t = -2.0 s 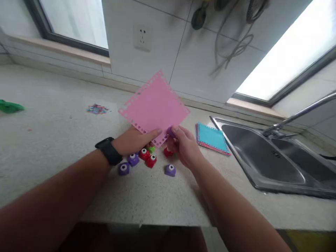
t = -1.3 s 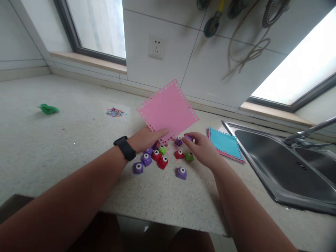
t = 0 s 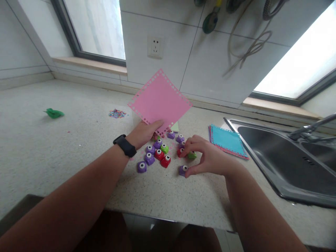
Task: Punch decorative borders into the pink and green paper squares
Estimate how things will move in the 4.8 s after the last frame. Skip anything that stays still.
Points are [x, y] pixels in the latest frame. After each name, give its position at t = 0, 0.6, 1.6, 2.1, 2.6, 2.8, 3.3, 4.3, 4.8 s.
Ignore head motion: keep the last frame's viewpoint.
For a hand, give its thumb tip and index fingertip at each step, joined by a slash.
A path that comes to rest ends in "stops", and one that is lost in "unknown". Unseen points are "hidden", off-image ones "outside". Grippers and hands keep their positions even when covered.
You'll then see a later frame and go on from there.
pink paper square: [160, 103] [163, 107] [165, 107] [161, 108] [165, 109] [163, 113] [163, 115] [171, 113] [173, 116]
purple craft punch: [183, 170] [178, 157] [203, 124] [214, 128] [215, 123] [214, 125] [213, 126] [197, 129] [192, 131]
left hand: [165, 121]/[166, 127] [167, 124]/[164, 132] [169, 126]/[163, 139] [170, 125]/[162, 141] [170, 125]/[165, 143] [172, 125]/[167, 142] [173, 125]/[166, 141] [175, 132]/[169, 136] [177, 134]/[172, 137]
right hand: [185, 177]/[181, 160] [176, 160]/[174, 156] [199, 130]/[209, 122] [204, 134]/[218, 123] [206, 130]/[217, 118] [204, 133]/[216, 121] [205, 133]/[214, 124] [200, 126]/[196, 135] [195, 128]/[192, 138]

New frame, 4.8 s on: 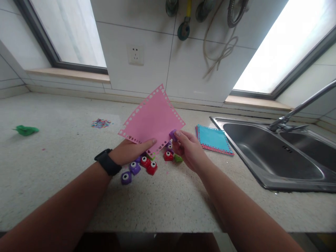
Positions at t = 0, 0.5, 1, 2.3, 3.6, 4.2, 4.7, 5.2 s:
purple craft punch: [173, 134] [169, 139] [168, 140] [169, 138] [168, 138] [168, 138] [173, 134] [174, 143]
left hand: [158, 139]/[155, 142] [158, 140]/[154, 144] [158, 138]/[156, 144] [159, 139]/[161, 140] [159, 140]/[160, 139] [159, 138]/[160, 143] [157, 136]/[159, 135] unknown
right hand: [174, 131]/[174, 141] [169, 134]/[171, 144] [167, 135]/[169, 144] [169, 132]/[170, 141] [167, 133]/[170, 142] [167, 133]/[170, 141] [174, 129]/[174, 138] [172, 138]/[172, 148]

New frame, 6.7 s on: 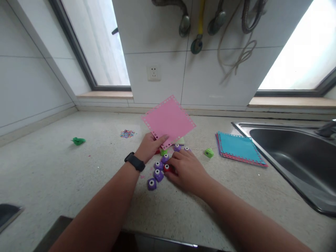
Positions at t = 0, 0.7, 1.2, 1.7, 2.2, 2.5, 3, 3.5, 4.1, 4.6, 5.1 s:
pink paper square: [169, 122] [164, 120] [159, 124] [162, 125] [163, 126] [163, 127] [163, 126] [162, 126] [162, 125] [164, 125] [173, 125]
red craft punch: [167, 168] [213, 130] [218, 141] [217, 142] [217, 142] [217, 141] [217, 141] [218, 141] [215, 143] [213, 142] [204, 145]
left hand: [169, 136]/[170, 135] [168, 135]/[162, 149] [168, 137]/[163, 152] [169, 137]/[165, 152] [170, 138]/[165, 153] [170, 140]/[163, 154] [170, 140]/[164, 154] [169, 139]/[164, 153] [170, 139]/[164, 152] [171, 140]/[165, 153] [173, 141]/[172, 147]
right hand: [166, 172]/[169, 168] [215, 132]/[217, 130] [205, 149]/[216, 140] [203, 151]/[215, 142] [204, 148]/[216, 140] [203, 147]/[215, 140] [204, 146]/[216, 140] [206, 145]/[217, 139] [203, 150]/[214, 142] [203, 147]/[207, 140] [202, 139]/[198, 145]

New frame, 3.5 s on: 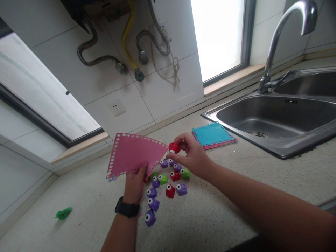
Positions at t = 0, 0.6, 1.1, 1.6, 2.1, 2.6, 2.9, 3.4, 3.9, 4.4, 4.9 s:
pink paper square: [135, 155] [134, 154] [136, 154] [143, 149] [148, 152] [146, 153] [146, 153] [146, 153] [144, 153] [143, 154] [141, 153]
red craft punch: [174, 148] [173, 152] [171, 151] [169, 155] [168, 159] [166, 162] [166, 162] [166, 162] [166, 162] [167, 160] [173, 152]
left hand: [146, 163]/[147, 179] [146, 163]/[147, 178] [147, 163]/[148, 178] [148, 164]/[152, 169] [153, 165]/[155, 164] [156, 168]/[158, 166] [157, 169]/[159, 167] [157, 168]/[159, 175] unknown
right hand: [167, 157]/[176, 146] [166, 162]/[174, 150] [166, 159]/[171, 150] [165, 152]/[168, 157] [164, 154]/[168, 164] [161, 159]/[170, 166] [160, 159]/[168, 167] [160, 159]/[168, 167] [160, 159]/[168, 168] [162, 156]/[169, 165] [169, 148]/[169, 157]

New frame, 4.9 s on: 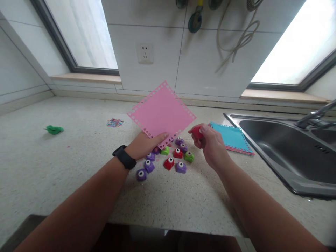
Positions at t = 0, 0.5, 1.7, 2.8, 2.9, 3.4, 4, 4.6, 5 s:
pink paper square: [162, 114] [162, 113] [164, 113] [144, 100] [145, 100] [154, 105] [155, 108] [157, 109] [164, 110]
red craft punch: [197, 132] [173, 165] [163, 175] stops
green craft punch: hidden hidden hidden [156, 140] [160, 137] [199, 120] [206, 132] [201, 133] [194, 129]
left hand: [169, 134]/[169, 139] [167, 132]/[165, 134] [164, 129]/[162, 134] [148, 115]/[149, 125] [149, 115]/[150, 125] [160, 124]/[159, 131] [164, 127]/[161, 133] [165, 129]/[161, 138] [167, 132]/[162, 140]
right hand: [200, 125]/[191, 135] [170, 172]/[168, 163] [183, 141]/[182, 141] [155, 139]/[162, 140] [159, 137]/[163, 138] [203, 120]/[205, 120] [194, 138]/[210, 129] [190, 140]/[204, 130] [191, 131]/[189, 130]

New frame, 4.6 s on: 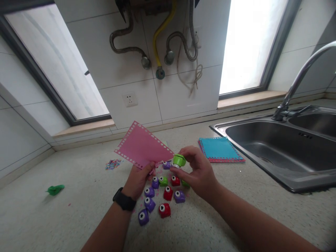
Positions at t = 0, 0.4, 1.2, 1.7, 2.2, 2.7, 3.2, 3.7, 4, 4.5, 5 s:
pink paper square: [143, 146] [150, 145] [155, 149] stops
green craft punch: [179, 161] [175, 158] [171, 164] stops
left hand: [154, 162]/[153, 171] [157, 164]/[155, 173] [159, 166]/[159, 175] [159, 167]/[158, 176] [160, 167]/[159, 176] [160, 168]/[159, 178] stops
right hand: [172, 170]/[180, 158] [172, 161]/[172, 159] [170, 158]/[172, 170] [169, 159]/[174, 169] stops

